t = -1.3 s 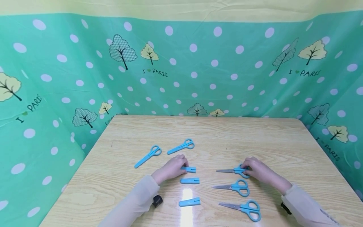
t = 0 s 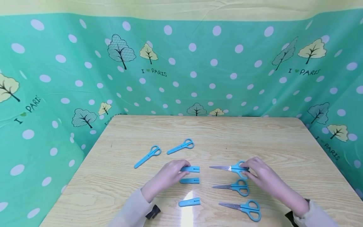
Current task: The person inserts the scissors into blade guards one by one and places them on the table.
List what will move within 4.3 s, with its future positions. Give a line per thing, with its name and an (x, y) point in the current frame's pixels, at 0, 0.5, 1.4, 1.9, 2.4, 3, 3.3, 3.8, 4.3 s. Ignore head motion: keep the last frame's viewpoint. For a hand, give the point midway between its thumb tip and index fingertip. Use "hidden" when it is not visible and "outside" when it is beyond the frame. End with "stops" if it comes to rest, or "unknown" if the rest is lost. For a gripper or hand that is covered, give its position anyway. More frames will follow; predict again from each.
blue-handled scissors: (233, 168) (230, 171) (230, 172) (227, 172) (223, 173) (222, 173) (222, 175) stops
blue blade guard: (191, 169) (193, 170) (196, 171) (198, 172) (201, 173) (203, 173) (205, 175) (208, 175) (209, 177)
left hand: (189, 172) (191, 172) (194, 174) (196, 174) (198, 175) (202, 176) (202, 178) (205, 178) (206, 180)
right hand: (241, 172) (237, 175) (236, 176) (233, 175) (230, 176) (230, 177) (229, 177) (227, 178) (225, 178)

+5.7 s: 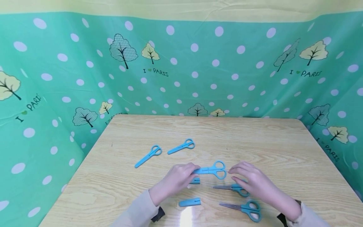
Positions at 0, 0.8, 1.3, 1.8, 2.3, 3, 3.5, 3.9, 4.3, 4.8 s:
blue-handled scissors: (210, 170) (198, 161) (193, 158) (191, 156) (190, 157) (190, 158) stops
blue blade guard: (200, 171) (189, 162) (185, 159) (184, 158) (183, 158) (182, 160) (182, 161) (182, 162) (179, 163) (179, 163)
left hand: (198, 174) (187, 165) (183, 161) (181, 159) (181, 159) (180, 161) (179, 163) (178, 163) (183, 166) (188, 174)
right hand: (229, 178) (240, 180) (245, 180) (247, 181) (247, 180) (247, 181) (248, 181) (248, 181) (246, 181) (243, 183)

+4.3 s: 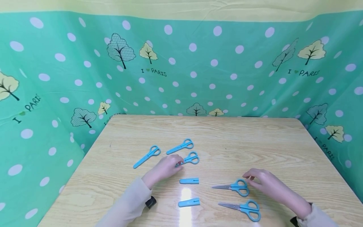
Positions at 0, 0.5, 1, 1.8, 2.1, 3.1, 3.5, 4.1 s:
blue-handled scissors: (233, 187) (233, 187) (232, 187) (233, 187) (233, 187) (233, 186) (234, 184) (235, 176)
left hand: (182, 167) (186, 175) (188, 179) (188, 184) (188, 184) (187, 184) (189, 184) (191, 179)
right hand: (244, 181) (242, 183) (241, 187) (239, 190) (239, 191) (239, 191) (240, 190) (242, 183)

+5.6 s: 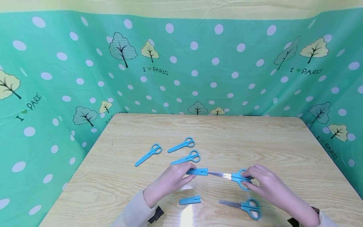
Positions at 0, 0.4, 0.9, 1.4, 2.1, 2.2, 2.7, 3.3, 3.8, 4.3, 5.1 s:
blue-handled scissors: hidden (234, 178) (233, 178) (229, 178) (226, 179) (226, 179) (226, 179) (224, 178) (223, 178) (222, 179) (220, 180)
blue blade guard: (197, 172) (197, 172) (200, 175) (203, 175) (206, 177) (207, 177) (208, 178) stops
left hand: (194, 175) (194, 175) (197, 177) (199, 177) (203, 179) (203, 179) (204, 181) stops

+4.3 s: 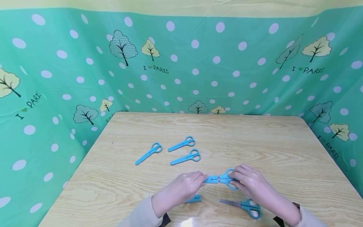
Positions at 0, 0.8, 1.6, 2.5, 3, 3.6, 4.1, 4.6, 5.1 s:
blue-handled scissors: (222, 179) (221, 180) (213, 175) (201, 172) (199, 172) (196, 171) (194, 171) stops
blue blade guard: (210, 180) (210, 180) (203, 176) (192, 173) (190, 173) (188, 172) (187, 172) stops
left hand: (206, 182) (205, 182) (199, 179) (189, 175) (186, 175) (184, 175) (183, 174) (182, 175) (180, 176)
right hand: (228, 183) (225, 184) (230, 182) (239, 184) (243, 185) stops

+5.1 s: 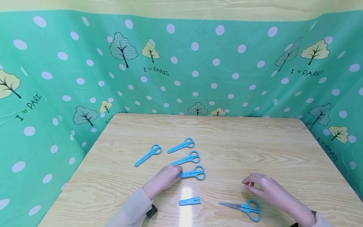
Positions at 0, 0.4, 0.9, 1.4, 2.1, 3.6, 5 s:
blue-handled scissors: (243, 207) (243, 207) (243, 207) (243, 207) (243, 207) (242, 207) (238, 189)
blue blade guard: (189, 201) (189, 201) (189, 201) (189, 201) (191, 201) (192, 201) (193, 183)
left hand: (179, 178) (178, 177) (181, 181) (184, 192) (187, 199) (187, 205) (189, 186)
right hand: (244, 187) (243, 188) (246, 193) (249, 205) (250, 212) (249, 212) (246, 195)

